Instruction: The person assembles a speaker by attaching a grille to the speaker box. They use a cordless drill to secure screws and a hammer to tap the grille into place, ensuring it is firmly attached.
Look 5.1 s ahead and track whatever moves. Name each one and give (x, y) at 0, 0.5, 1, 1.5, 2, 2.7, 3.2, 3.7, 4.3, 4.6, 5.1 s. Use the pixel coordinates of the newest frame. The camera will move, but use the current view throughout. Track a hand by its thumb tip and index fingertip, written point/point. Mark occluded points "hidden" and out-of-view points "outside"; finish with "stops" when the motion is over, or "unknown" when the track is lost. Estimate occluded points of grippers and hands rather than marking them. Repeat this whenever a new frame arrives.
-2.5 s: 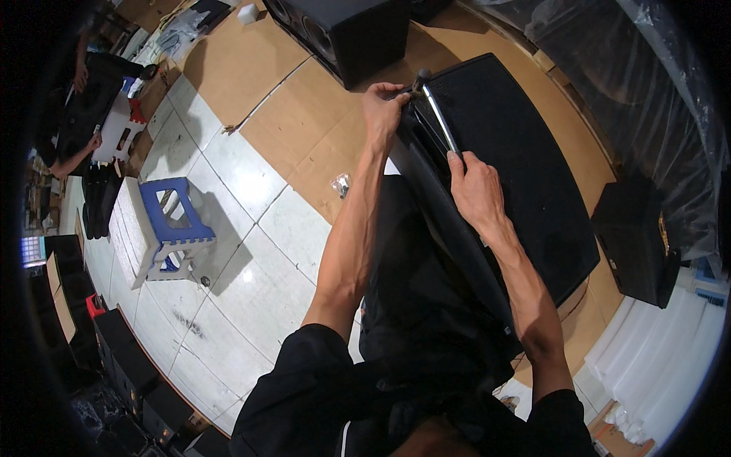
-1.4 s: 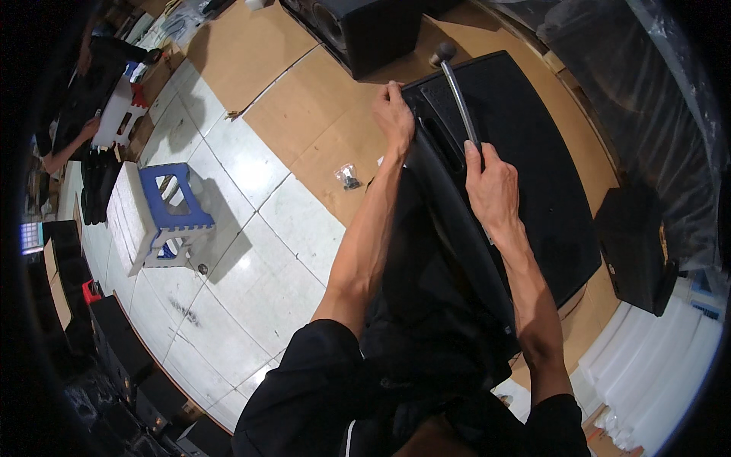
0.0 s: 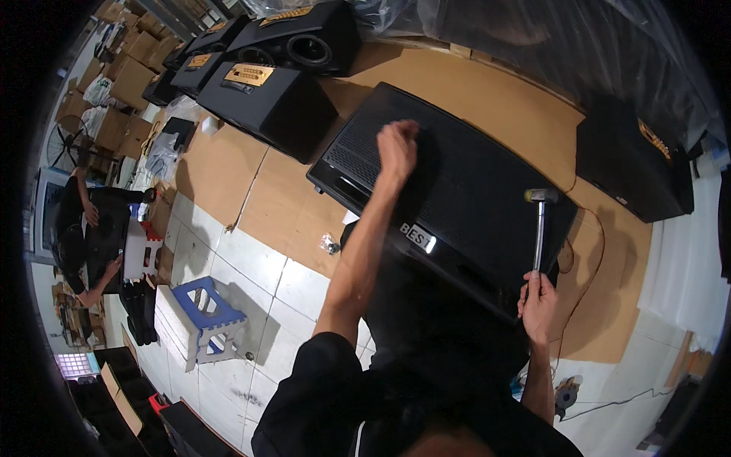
metal-handled mallet hammer: (538, 254) (532, 253) (533, 253) (508, 196) (471, 172) (421, 108) (414, 114) (423, 111) (415, 113) stops
left hand: (414, 136)/(420, 129) (378, 92)/(375, 88) stops
right hand: (536, 275)/(525, 284) (529, 270)/(520, 280) (530, 271)/(520, 281) (505, 219)/(497, 229) (476, 192)/(472, 205) (422, 116)/(436, 132) (415, 121)/(429, 136) stops

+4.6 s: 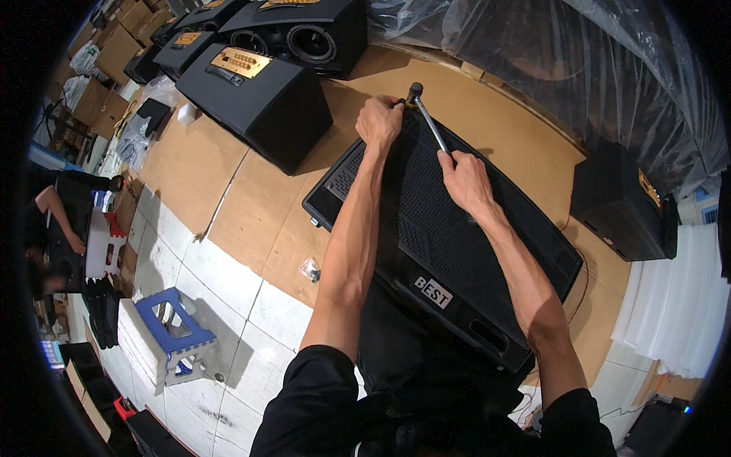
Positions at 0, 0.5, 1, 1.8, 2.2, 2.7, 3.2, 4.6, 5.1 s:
metal-handled mallet hammer: (440, 141) (441, 141) (444, 128) (441, 141) (435, 133) (439, 141) (567, 230) (500, 383) (503, 373)
left hand: (400, 106)/(393, 104) (400, 107)/(393, 104) (379, 100)/(379, 98) (375, 98)/(375, 97) (374, 98)/(376, 98) (374, 94)/(376, 95) (404, 104)/(394, 97) (419, 218)/(399, 184) (449, 270)/(435, 232)
right hand: (443, 152)/(453, 170) (444, 150)/(454, 167) (446, 142)/(454, 161) (443, 147)/(455, 163) (438, 143)/(450, 159) (442, 148)/(455, 163) (561, 252)/(551, 265) (490, 391)/(494, 394) (498, 376)/(499, 380)

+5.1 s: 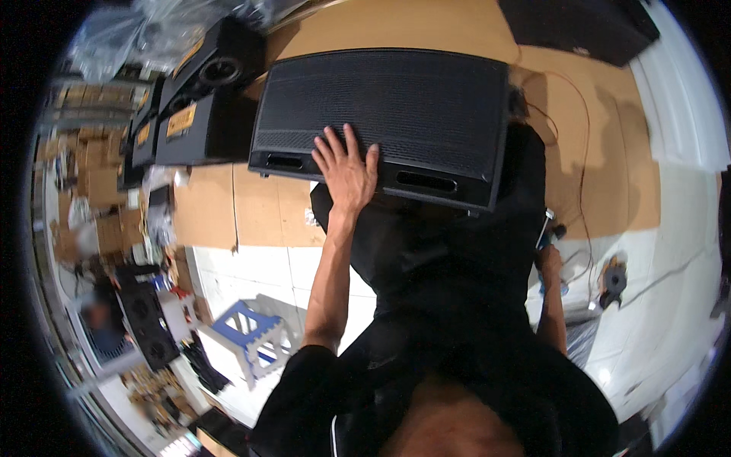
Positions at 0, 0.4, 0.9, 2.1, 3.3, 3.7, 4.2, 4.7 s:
black speaker with BEST grille and gold panel: (380, 126) (380, 126) (381, 135) (363, 168) (532, 289) (669, 379) (701, 335) (661, 174)
left hand: (375, 147)/(346, 126) (375, 150)/(347, 132) (361, 139)/(319, 144) (339, 228)/(324, 246) (329, 279)/(345, 275) (195, 307)/(197, 317) (406, 167)/(396, 174) (595, 213)/(550, 129)
right hand: (539, 243)/(544, 247) (486, 53)/(495, 58) (417, 69)/(421, 71) (402, 103)/(418, 87) (591, 443)/(604, 440) unknown

